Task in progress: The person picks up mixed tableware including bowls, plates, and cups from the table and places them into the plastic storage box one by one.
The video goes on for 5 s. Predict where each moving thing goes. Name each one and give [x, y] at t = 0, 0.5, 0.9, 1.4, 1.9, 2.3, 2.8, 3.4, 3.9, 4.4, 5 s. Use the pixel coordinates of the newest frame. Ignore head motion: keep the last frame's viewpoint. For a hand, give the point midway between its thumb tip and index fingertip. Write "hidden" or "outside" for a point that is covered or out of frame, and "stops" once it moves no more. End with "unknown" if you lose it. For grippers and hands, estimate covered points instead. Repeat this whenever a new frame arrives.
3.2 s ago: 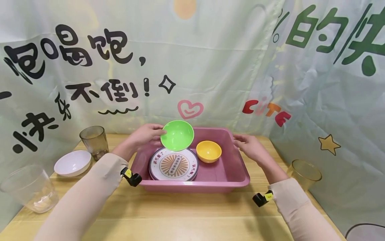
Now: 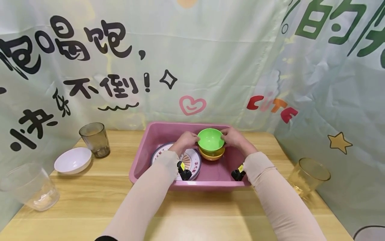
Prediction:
left hand: [203, 139] [204, 143] [204, 144] [204, 144] [204, 144] [202, 138] [192, 132] [173, 128] [149, 130] [132, 133] [111, 139]
right hand: [223, 135] [225, 139] [224, 140] [225, 142] [224, 143] [224, 139] [227, 132] [236, 132] [243, 137] [244, 143] [243, 145]

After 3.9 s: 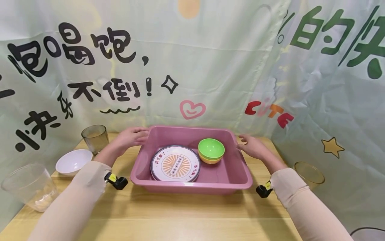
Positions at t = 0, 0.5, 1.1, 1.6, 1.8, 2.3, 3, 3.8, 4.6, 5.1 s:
white plastic bowl: [74, 162] [74, 162] [74, 162] [74, 162] [74, 162] [74, 162] [78, 162] [80, 164] [89, 164] [101, 160]
left hand: [150, 132] [134, 135] [113, 140] [102, 143] [96, 144] [84, 152] [91, 165] [86, 170] [94, 171] [105, 167]
right hand: [241, 141] [242, 146] [241, 149] stops

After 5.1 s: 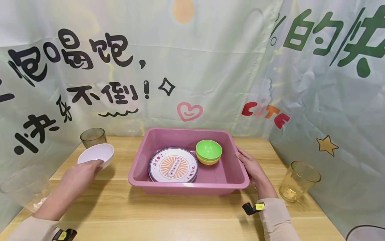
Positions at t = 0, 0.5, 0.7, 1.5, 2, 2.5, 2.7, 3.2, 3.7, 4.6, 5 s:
white plastic bowl: [96, 156] [107, 147] [111, 143] [136, 135] [152, 133] [169, 134] [174, 136] [188, 139] [195, 139] [205, 133] [206, 132]
left hand: [103, 169] [113, 160] [117, 158] [140, 147] [156, 145] [172, 145] [176, 147] [186, 151] [192, 150] [198, 126] [198, 128]
right hand: [240, 150] [240, 150] [240, 150] [239, 149] [237, 140] [217, 133] [212, 134] [202, 134] [209, 135] [220, 131] [220, 130]

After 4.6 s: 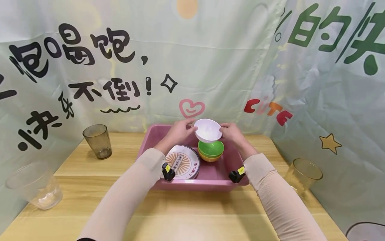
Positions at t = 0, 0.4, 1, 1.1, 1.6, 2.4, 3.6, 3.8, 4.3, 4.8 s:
white plastic bowl: [208, 131] [208, 130] [209, 132] [211, 133] [212, 137] [211, 141] [210, 145] stops
left hand: [201, 124] [201, 125] [202, 129] [203, 129] [205, 133] [205, 139] [204, 144] [205, 144] [200, 137] [190, 129]
right hand: [222, 128] [223, 128] [224, 129] [225, 129] [225, 132] [225, 137] [225, 142] [225, 142] [227, 138] [230, 133]

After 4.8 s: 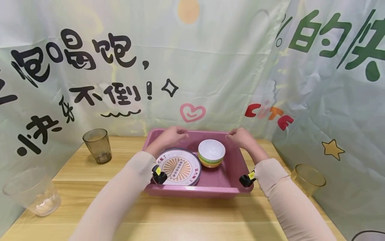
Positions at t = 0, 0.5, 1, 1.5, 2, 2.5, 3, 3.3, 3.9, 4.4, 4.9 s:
smoky gray transparent cup: [98, 146] [98, 146] [98, 146] [98, 146] [98, 146] [98, 146] [98, 146] [98, 146] [103, 145] [104, 142] [115, 133]
left hand: [190, 134] [175, 135] [157, 134] [136, 134] [115, 136] [97, 141] [85, 140] [86, 140] [96, 136] [97, 132] [108, 121]
right hand: [231, 137] [234, 139] [238, 143] [241, 149] [242, 152] stops

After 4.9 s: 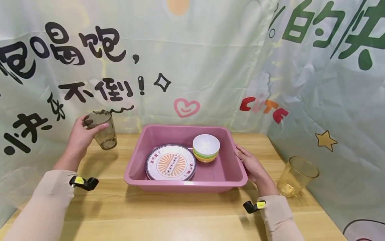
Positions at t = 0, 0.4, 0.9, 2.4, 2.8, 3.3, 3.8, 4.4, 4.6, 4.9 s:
smoky gray transparent cup: [102, 130] [111, 124] [126, 121] [180, 135] [190, 142] [200, 150] [206, 157] [209, 162] stops
left hand: [98, 118] [112, 114] [126, 108] [185, 123] [197, 131] [211, 140] [212, 147] [212, 155] stops
right hand: [238, 147] [238, 147] [238, 146] [232, 137] [214, 137] [210, 140] [217, 146] [219, 154] stops

